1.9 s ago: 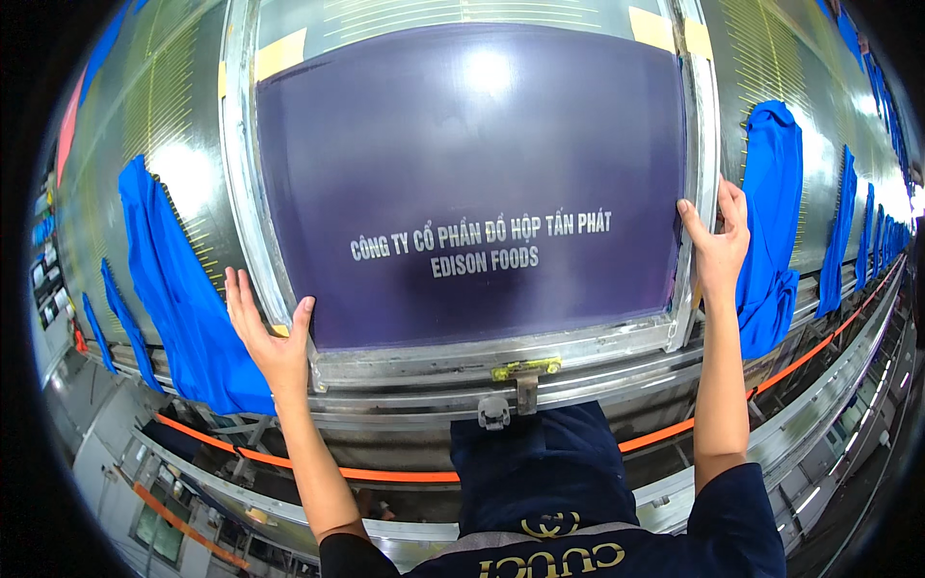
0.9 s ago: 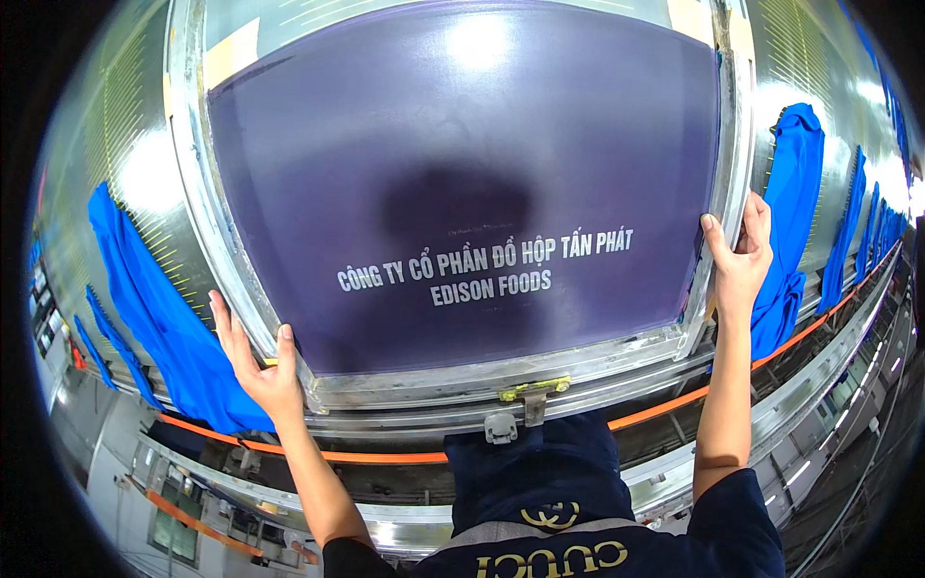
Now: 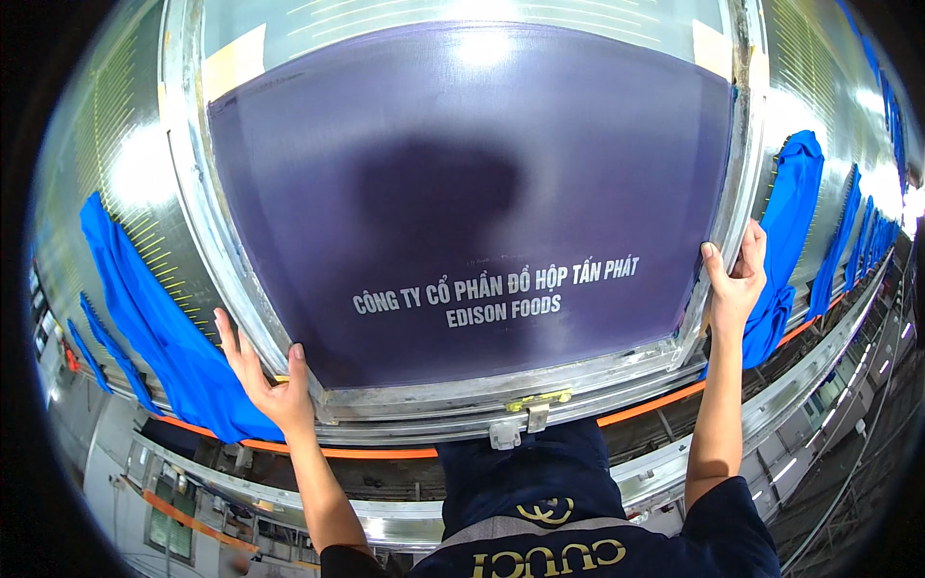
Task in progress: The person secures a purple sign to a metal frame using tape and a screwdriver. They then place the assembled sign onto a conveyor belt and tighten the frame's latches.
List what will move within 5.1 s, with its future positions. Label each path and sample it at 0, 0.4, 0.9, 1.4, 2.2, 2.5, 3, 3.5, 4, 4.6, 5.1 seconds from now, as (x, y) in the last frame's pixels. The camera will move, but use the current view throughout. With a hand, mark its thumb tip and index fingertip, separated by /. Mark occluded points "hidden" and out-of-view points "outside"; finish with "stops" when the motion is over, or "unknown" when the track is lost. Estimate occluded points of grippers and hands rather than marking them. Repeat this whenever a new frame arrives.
left hand: (293, 344)/(243, 316) (295, 338)/(240, 313) (284, 336)/(236, 312) (287, 334)/(238, 313) (305, 335)/(238, 329) (290, 321)/(241, 317) (353, 364)/(313, 356) (476, 362)/(469, 333) (440, 462)/(432, 447) (311, 453)/(305, 436) (263, 513)/(262, 515)
right hand: (705, 246)/(734, 212) (708, 235)/(732, 209) (706, 229)/(734, 198) (707, 228)/(735, 197) (688, 235)/(736, 197) (681, 212)/(731, 176) (659, 305)/(661, 292) (557, 356)/(557, 323) (585, 334)/(587, 336) unknown

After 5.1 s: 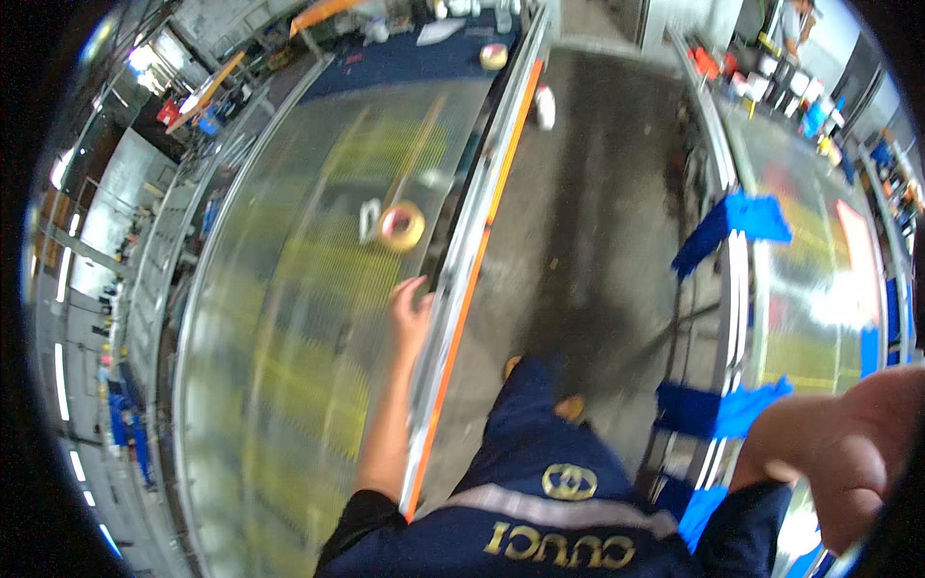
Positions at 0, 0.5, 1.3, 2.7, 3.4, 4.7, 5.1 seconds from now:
yellow T-handle socket wrench: hidden (732, 80) (732, 80) (735, 93) (799, 150) (738, 563) (752, 565)
white plastic tape cutter: (369, 220) (374, 219) hidden (702, 162) (543, 273) (709, 542) (724, 545)
left hand: (431, 297)/(421, 281) (392, 236)/(382, 234) (426, 127)/(420, 122) (704, 84)/(707, 81) (766, 144)/(769, 140) (716, 543)/(721, 539) (729, 551)/(734, 542)

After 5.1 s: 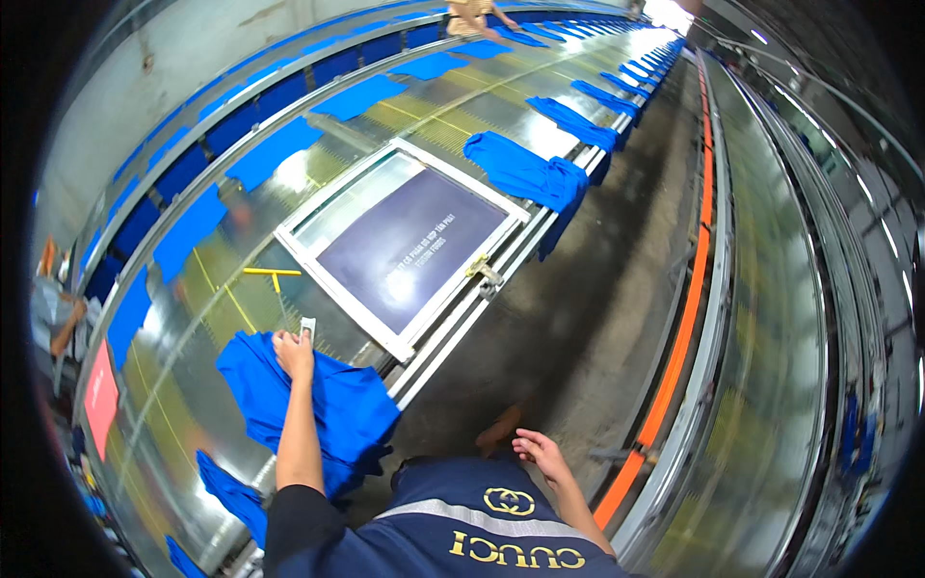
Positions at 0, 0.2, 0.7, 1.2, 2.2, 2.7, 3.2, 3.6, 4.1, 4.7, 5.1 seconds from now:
yellow T-handle socket wrench: (279, 292) (306, 279) (515, 229) (505, 193) (506, 211) (515, 225) (523, 227) (553, 147) (512, 183) (501, 161) (521, 170)
left hand: (301, 334)/(292, 341) (320, 335)/(322, 340) (534, 314)/(519, 322) (442, 261)/(419, 246) (466, 281)/(446, 266) (467, 281)/(445, 267) (469, 279)/(446, 266) (468, 282)/(445, 267) (463, 286)/(457, 273) (500, 294)/(479, 272) (496, 295)/(472, 278)
right hand: (520, 439)/(515, 431) (551, 365)/(536, 364) (572, 228)/(579, 252) (536, 123)/(556, 140) (514, 141)/(531, 151) (512, 151)/(529, 157) (517, 147)/(541, 151) (582, 112)/(596, 124) (551, 143)/(564, 160) (536, 161)/(556, 174) (536, 161)/(551, 174)

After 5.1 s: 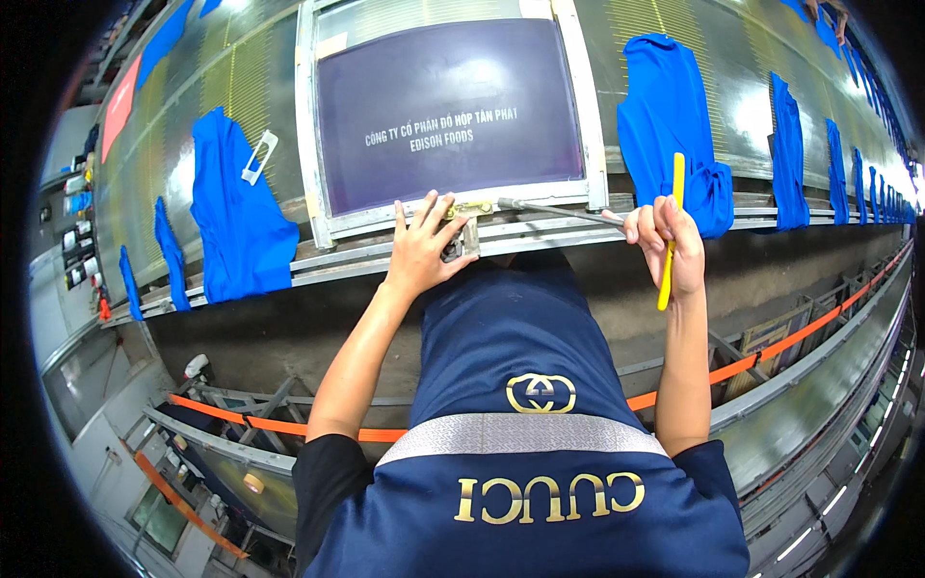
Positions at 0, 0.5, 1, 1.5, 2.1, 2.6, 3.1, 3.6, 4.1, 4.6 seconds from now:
yellow T-handle socket wrench: (604, 220) (604, 209) (567, 207) (470, 238) (423, 229) (407, 248) (406, 230) (419, 235) (408, 228) (404, 241)
right hand: (676, 196)/(670, 234) (658, 171)/(659, 209) (602, 244)/(602, 230) (503, 248)/(496, 222) (452, 220)/(445, 194) (443, 254)/(413, 243) (456, 239)/(414, 198) (401, 214)/(420, 186) (417, 218)/(425, 179) (431, 250)/(385, 206)

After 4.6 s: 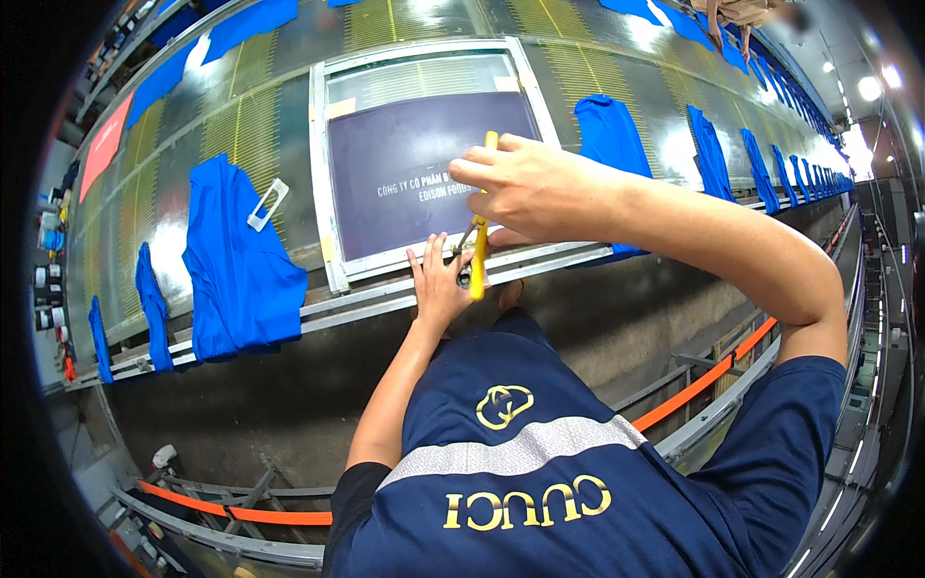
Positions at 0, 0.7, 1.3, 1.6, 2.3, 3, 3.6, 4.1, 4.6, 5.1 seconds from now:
yellow T-handle socket wrench: (474, 225) (469, 227) (481, 219) (479, 217) (459, 224) (465, 223) (475, 216) (476, 218) (516, 189) (533, 208)
right hand: (495, 232)/(462, 196) (481, 222)/(477, 191) (489, 222)/(466, 171) (474, 206)/(455, 180) (466, 218)/(420, 149) (487, 212)/(449, 203) (488, 217)/(468, 183) (479, 223)/(480, 193) (527, 188)/(530, 169) (550, 204)/(553, 188)

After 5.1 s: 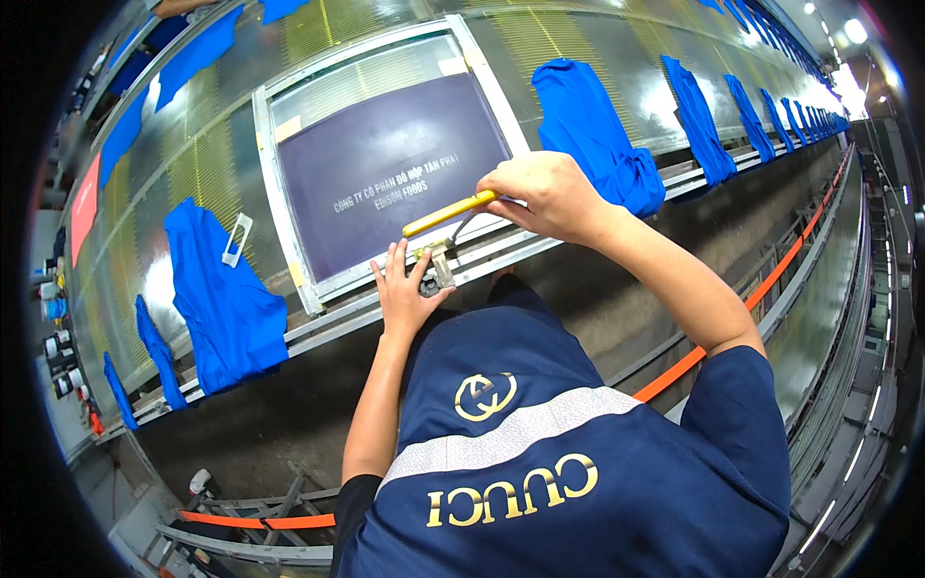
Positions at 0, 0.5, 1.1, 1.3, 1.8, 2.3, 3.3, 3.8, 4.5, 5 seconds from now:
yellow T-handle socket wrench: (470, 215) (404, 222) (426, 205) (461, 204) (435, 246) (447, 260) (458, 251) (455, 245) (433, 216) (440, 214)
left hand: (450, 289)/(428, 250) (457, 240)/(444, 211) (465, 196)/(452, 214) (463, 204)/(452, 220) (463, 213)/(456, 223) (443, 275)/(428, 249) (440, 236)/(418, 210) unknown
right hand: (490, 208)/(489, 189) (451, 214)/(441, 200) (458, 204)/(471, 177) (449, 214)/(492, 206) (455, 229)/(466, 197) (475, 270)/(491, 259) (482, 273)/(463, 281) (469, 273)/(466, 265) (458, 258)/(452, 245) (454, 258)/(432, 259)

